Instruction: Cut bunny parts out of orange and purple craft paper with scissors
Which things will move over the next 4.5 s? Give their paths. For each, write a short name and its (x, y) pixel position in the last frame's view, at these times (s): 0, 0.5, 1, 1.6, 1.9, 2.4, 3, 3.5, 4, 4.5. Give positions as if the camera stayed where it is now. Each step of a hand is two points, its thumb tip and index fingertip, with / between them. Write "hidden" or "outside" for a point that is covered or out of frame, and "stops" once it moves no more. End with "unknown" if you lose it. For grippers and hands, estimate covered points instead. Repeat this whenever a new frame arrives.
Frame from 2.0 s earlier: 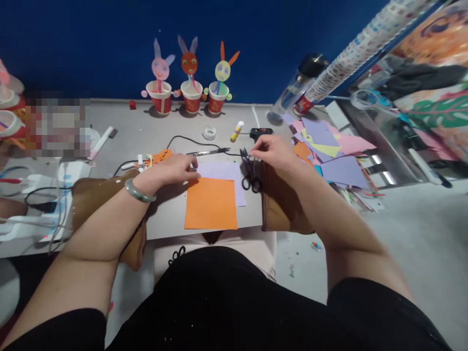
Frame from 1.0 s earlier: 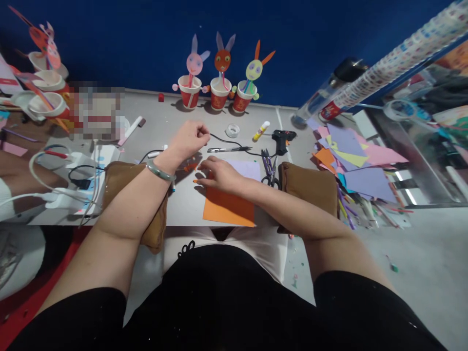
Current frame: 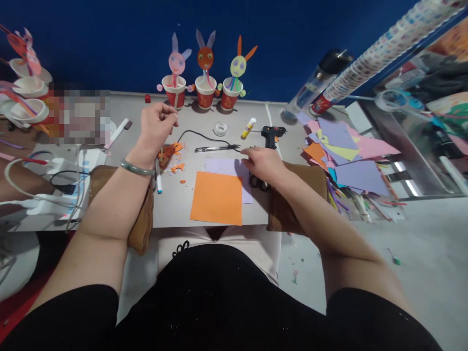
orange paper sheet: (217, 198) (217, 198) (217, 198) (217, 198) (217, 198) (217, 198) (218, 200) (219, 197) (225, 189) (224, 188)
purple paper sheet: (229, 170) (229, 170) (229, 170) (229, 170) (229, 170) (229, 170) (229, 170) (229, 170) (247, 173) (233, 159)
black and clear pen: (217, 148) (217, 151) (242, 195) (287, 150) (279, 146) (284, 151) (354, 162) (305, 159) (281, 135) (278, 140)
left hand: (175, 117)/(177, 116) (166, 109)/(168, 107) (178, 121)/(177, 119) (157, 100)/(154, 100) (168, 161)/(167, 153) (162, 156)/(165, 150) (212, 185)/(211, 177) (212, 179)/(215, 174) (217, 172)/(221, 165) (189, 129)/(187, 128)
right hand: (244, 159)/(240, 153) (229, 148)/(226, 149) (243, 194)/(238, 194) (272, 158)/(276, 151) (266, 153)/(273, 146) (275, 152)/(278, 148) (336, 147)/(341, 160) (289, 153)/(292, 154) (268, 144)/(273, 135) (265, 142)/(273, 138)

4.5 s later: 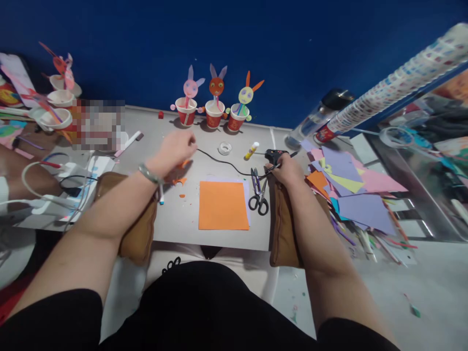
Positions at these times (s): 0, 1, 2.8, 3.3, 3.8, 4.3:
orange paper sheet: (223, 206) (223, 206) hidden (226, 209) (229, 209) (227, 215)
black and clear pen: (280, 164) (283, 164) hidden (226, 205) stops
small red cap: (161, 115) hidden (198, 179) (204, 183) (207, 185) (208, 190)
left hand: (194, 146)/(193, 144) (177, 134)/(175, 133) (196, 185)/(200, 183) (205, 185)/(209, 183) (209, 185)/(213, 181) (209, 187)/(210, 190)

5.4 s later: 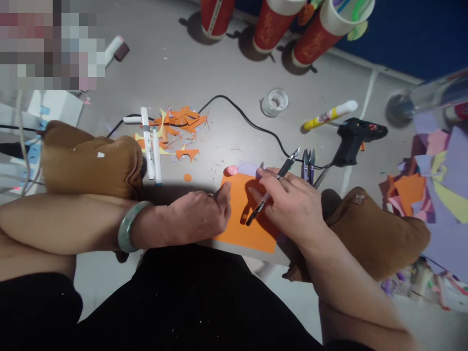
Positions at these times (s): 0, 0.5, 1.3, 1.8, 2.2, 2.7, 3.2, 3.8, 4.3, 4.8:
purple paper sheet: (249, 170) (246, 166) (294, 185) stops
black and clear pen: (273, 187) (265, 181) (250, 174) (254, 170) (253, 170) (253, 172) (256, 168) (264, 171) (260, 175) (259, 173)
small red cap: (231, 171) (231, 171) (228, 174) (230, 174) (229, 176) (230, 177) (229, 178) stops
right hand: (257, 184)/(257, 173) (245, 180)/(247, 174) (224, 180)/(222, 172) (226, 179)/(226, 169) (226, 179)/(225, 170) (225, 177)/(226, 170) (228, 178)/(227, 170) (231, 180)/(235, 169) (229, 178)/(237, 181) (228, 180)/(237, 177)

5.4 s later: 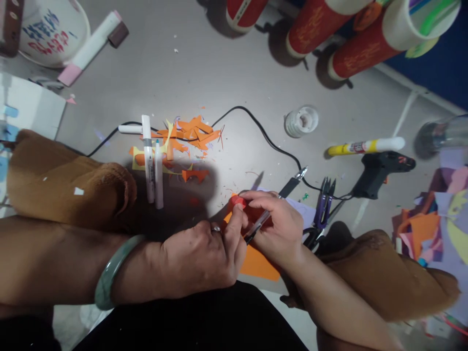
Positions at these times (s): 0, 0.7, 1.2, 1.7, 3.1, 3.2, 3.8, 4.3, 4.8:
black and clear pen: (274, 207) (312, 197) (268, 150) (267, 149) (280, 257) (275, 259) (249, 257) (266, 258) (293, 278)
left hand: (230, 236)/(234, 223) (223, 231)/(231, 218) (227, 234)/(225, 226) (229, 234)/(222, 230) (219, 212)/(231, 200) (218, 211)/(231, 200) (219, 211)/(231, 201) (215, 210)/(232, 202) (224, 205)/(239, 200)
right hand: (237, 210)/(245, 208) (265, 191)/(266, 186) (237, 184)/(235, 185) (239, 185)/(236, 186) (246, 217)/(250, 225) (242, 218)/(246, 224) (229, 219)/(230, 220) (242, 220)/(242, 226) (263, 232)/(260, 220)

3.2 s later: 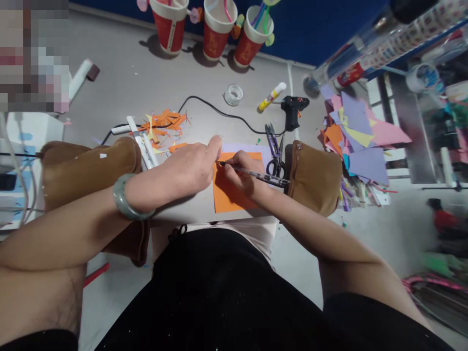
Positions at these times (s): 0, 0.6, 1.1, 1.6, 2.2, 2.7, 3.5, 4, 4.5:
black and clear pen: (253, 174) (239, 183) (250, 179) (266, 176) (248, 213) (246, 210) (245, 210) (289, 192) (300, 135)
small red cap: hidden hidden hidden hidden (209, 137) (157, 107) (166, 114) stops
left hand: (207, 162)/(212, 155) (207, 161)/(212, 154) (204, 161)/(213, 155) (208, 156)/(217, 150) (211, 138)/(209, 135) (158, 106)/(159, 107) (206, 144)/(205, 135) (220, 180)/(214, 155) (220, 177)/(222, 153)
right hand: (224, 163)/(229, 168) (216, 167)/(218, 171) (226, 166)/(228, 172) (239, 161)/(235, 158) (241, 195)/(227, 188) (243, 194)/(228, 187) (241, 196)/(227, 188) (277, 178)/(269, 166) (305, 135)/(298, 123)

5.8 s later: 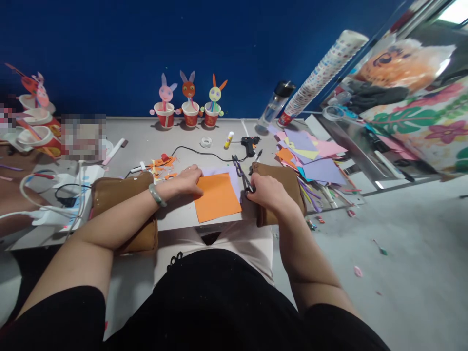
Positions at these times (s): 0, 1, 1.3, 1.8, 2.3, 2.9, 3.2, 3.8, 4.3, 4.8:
orange paper sheet: (216, 197) (198, 132) (193, 123) (187, 121) (200, 127) (195, 136) stops
black-handled scissors: (246, 185) (230, 146) (220, 163) (216, 165) (217, 164) (216, 160) stops
left hand: (200, 193)/(201, 183) (192, 140)/(189, 138) (191, 133)/(189, 129) (187, 127)/(183, 124) (201, 138)/(193, 133) (207, 144)/(205, 150) (207, 145)/(205, 152) stops
right hand: (252, 193)/(251, 186) (221, 156)/(228, 146) (218, 177)/(214, 164) (213, 179)/(213, 166) (213, 177)/(214, 167) (216, 173)/(213, 167) stops

